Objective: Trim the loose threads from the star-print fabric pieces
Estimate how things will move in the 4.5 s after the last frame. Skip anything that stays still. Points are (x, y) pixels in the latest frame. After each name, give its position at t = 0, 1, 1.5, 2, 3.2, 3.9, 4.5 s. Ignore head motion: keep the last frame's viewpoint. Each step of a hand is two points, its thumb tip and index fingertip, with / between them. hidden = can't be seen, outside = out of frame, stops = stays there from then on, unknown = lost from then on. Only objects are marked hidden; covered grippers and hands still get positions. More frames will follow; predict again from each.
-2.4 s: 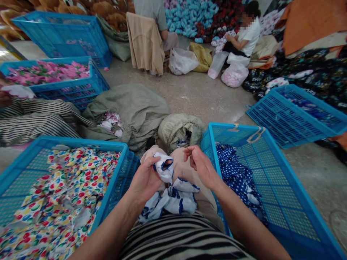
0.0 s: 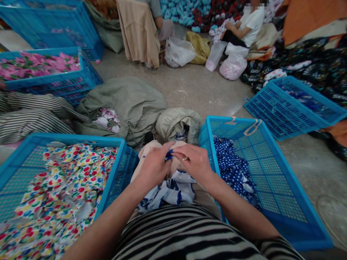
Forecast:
small metal thread snips: (178, 155) (189, 161) (191, 153) (178, 150) (177, 155) (180, 151) hidden
blue star-print fabric piece with white backing: (169, 155) (172, 166) (174, 159) (166, 148) (163, 159) stops
left hand: (173, 162)/(176, 145) (176, 170)/(174, 158) (173, 155)/(174, 156) (166, 153)/(169, 152) unknown
right hand: (171, 154)/(169, 154) (179, 164)/(181, 165) (185, 152)/(183, 151) (173, 151)/(175, 153) (169, 155)/(170, 148) (178, 153)/(177, 147) (174, 154)/(174, 154)

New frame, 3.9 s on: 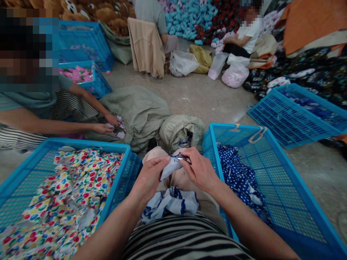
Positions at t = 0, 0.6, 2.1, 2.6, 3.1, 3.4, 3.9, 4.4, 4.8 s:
small metal thread snips: (184, 159) hidden (193, 161) (192, 161) (194, 158) (195, 155) (197, 156) (194, 153) (180, 173)
blue star-print fabric piece with white backing: (171, 166) (170, 167) (175, 162) (174, 163) (175, 163) (175, 163) (180, 154) (176, 159) (173, 158)
left hand: (174, 158)/(173, 161) (176, 158)/(175, 161) (172, 168)/(175, 169) (173, 169)/(175, 169) (174, 170)/(177, 170) (174, 170)/(178, 171) (162, 162)/(169, 149) (171, 155)/(170, 155) (172, 156)/(171, 156)
right hand: (182, 160)/(181, 154) (178, 161)/(178, 162) (193, 163)/(188, 162) (190, 162)/(189, 162) (187, 164)/(190, 164) (190, 161)/(190, 158) (188, 157)/(188, 161) (189, 158)/(189, 154) (175, 174)/(177, 171)

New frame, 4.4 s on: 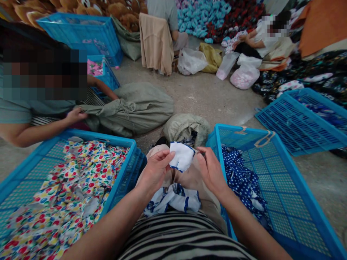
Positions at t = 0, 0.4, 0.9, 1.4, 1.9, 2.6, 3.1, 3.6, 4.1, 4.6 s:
small metal thread snips: (200, 152) (185, 170) (183, 169) (195, 160) (193, 152) (186, 166) (187, 156) (180, 162) (186, 158) (184, 155)
blue star-print fabric piece with white backing: (182, 157) (178, 156) (179, 155) (180, 157) (176, 158) (173, 161) (172, 157) (171, 159) (169, 157) (170, 169)
left hand: (177, 152)/(175, 153) (179, 153)/(176, 153) (180, 153)/(177, 153) (181, 153)/(177, 154) (181, 156)/(173, 154) (171, 154)/(166, 159) (168, 158)/(165, 159) (166, 161)/(166, 156) (155, 160)/(152, 164) (157, 163)/(154, 172)
right hand: (195, 156)/(194, 153) (180, 172)/(182, 169) (180, 171)/(182, 170) (186, 161)/(187, 158) (185, 150)/(186, 155) (173, 168)/(175, 168) (174, 158)/(181, 161) (180, 160)/(176, 160) (186, 159)/(183, 158) (172, 158)/(177, 158)

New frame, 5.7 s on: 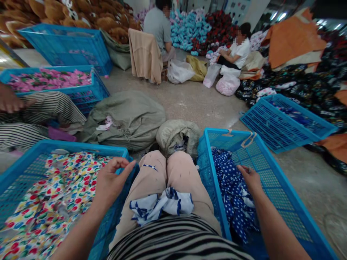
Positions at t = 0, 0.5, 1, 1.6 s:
small metal thread snips: (245, 169) (206, 193) hidden hidden
bunch of white and blue fabric pieces: (162, 205) (162, 205) (161, 202) (161, 171)
left hand: (135, 163)/(129, 166) (142, 219)/(136, 187) (160, 211)/(165, 187) (168, 171)/(165, 163)
right hand: (237, 163)/(243, 167) (199, 196)/(195, 184) (160, 213)/(158, 194) (160, 175)/(160, 166)

